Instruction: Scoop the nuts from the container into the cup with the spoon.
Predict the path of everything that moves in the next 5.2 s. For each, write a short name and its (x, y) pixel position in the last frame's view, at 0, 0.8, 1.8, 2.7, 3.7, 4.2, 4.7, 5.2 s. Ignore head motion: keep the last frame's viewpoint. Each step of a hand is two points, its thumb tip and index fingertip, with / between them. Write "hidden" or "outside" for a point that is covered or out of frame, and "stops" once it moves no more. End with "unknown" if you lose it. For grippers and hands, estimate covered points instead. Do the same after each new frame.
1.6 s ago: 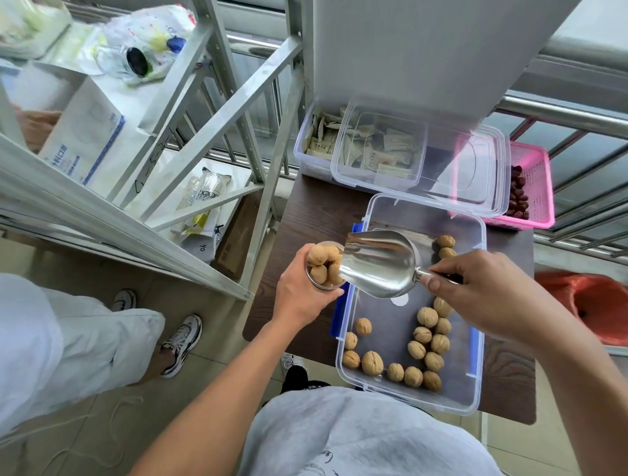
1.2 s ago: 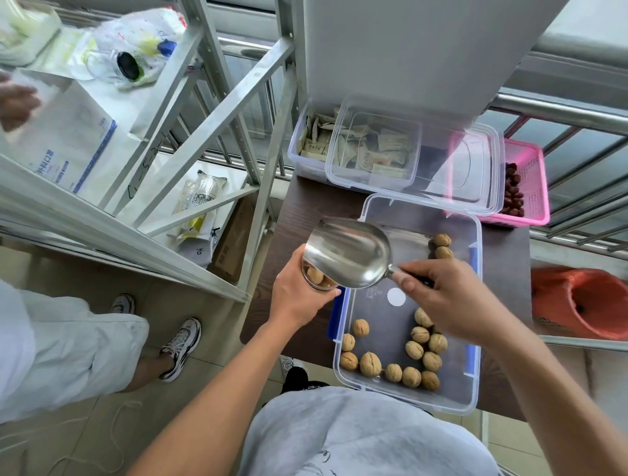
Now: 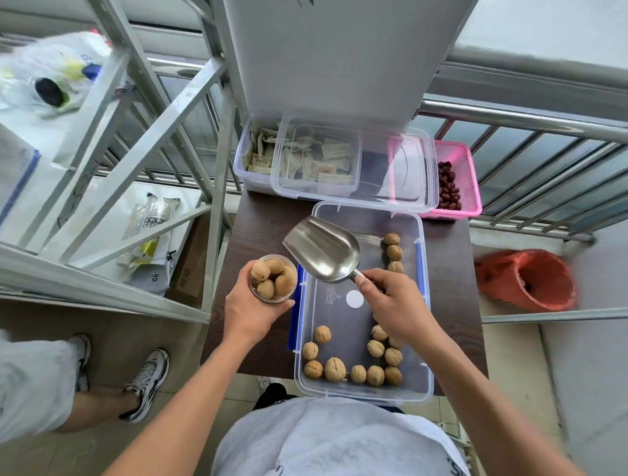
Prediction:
metal scoop: (325, 250) (387, 273) (378, 261) (369, 283) (347, 265) (325, 282) (338, 260) (378, 268)
walnut: (395, 267) hidden (382, 262) (362, 253) (346, 273) (283, 263) (286, 264) (280, 258)
walnut: (394, 252) (394, 252) (369, 250) (322, 237) stops
right hand: (359, 275)/(357, 292) (397, 292)/(393, 307) (381, 285)/(383, 306) (384, 305)/(389, 324) (370, 292)/(381, 318) (356, 291)/(392, 308) (376, 273)/(410, 292) (401, 286)/(404, 311)

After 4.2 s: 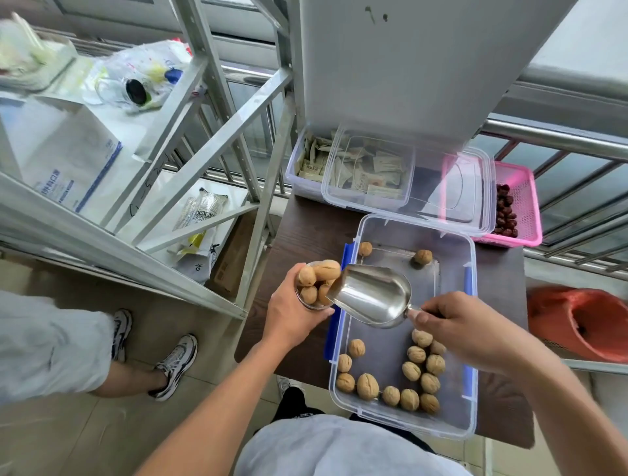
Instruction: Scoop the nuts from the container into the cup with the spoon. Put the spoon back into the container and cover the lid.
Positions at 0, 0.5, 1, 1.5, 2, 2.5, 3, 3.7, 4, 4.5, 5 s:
metal scoop: (373, 295) (390, 276) (425, 288) (407, 288) stops
clear plastic cup of walnuts: (317, 285) (315, 278) (319, 270) (335, 271) (396, 287) stops
clear plastic lid: (409, 181) (409, 181) (409, 181) (409, 181) (409, 181) (409, 181) (411, 178) (417, 171) (466, 142) (439, 283) (407, 322)
walnut: (328, 270) (330, 271) (326, 264) (329, 263) (341, 266) stops
left hand: (332, 314)/(315, 268) (332, 309)/(313, 264) (331, 302)/(309, 261) (333, 302)/(295, 253) (320, 295)/(287, 258) (392, 289)/(385, 266) (377, 209)/(360, 206) (369, 163)/(353, 167) (392, 152)/(394, 172) (389, 244)/(369, 238) (360, 305)/(340, 277)
right hand: (405, 310)/(443, 333) (430, 294)/(465, 320) (449, 310)/(449, 338) (416, 312)/(411, 337) (393, 332)/(399, 328) (408, 311)/(415, 301) (417, 247)/(425, 228) (433, 212)/(427, 204) (513, 194)/(516, 182) (520, 289)/(518, 278) (467, 319)/(462, 315)

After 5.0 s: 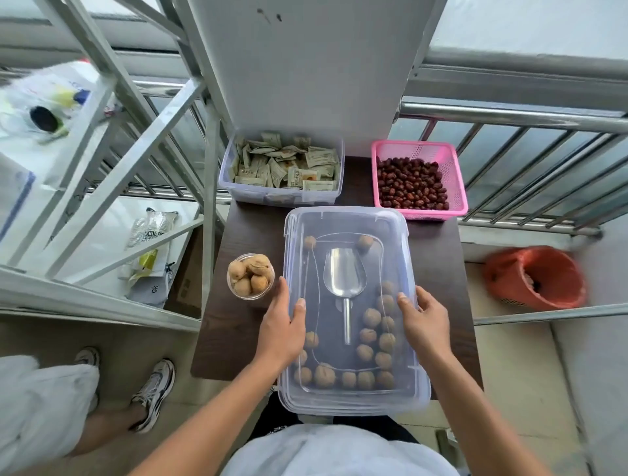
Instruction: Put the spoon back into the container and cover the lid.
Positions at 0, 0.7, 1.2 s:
left hand: (299, 298)/(280, 275) (302, 291)/(282, 269) (303, 292)/(274, 289)
right hand: (399, 293)/(397, 290) (397, 295)/(411, 293) (399, 294)/(402, 302)

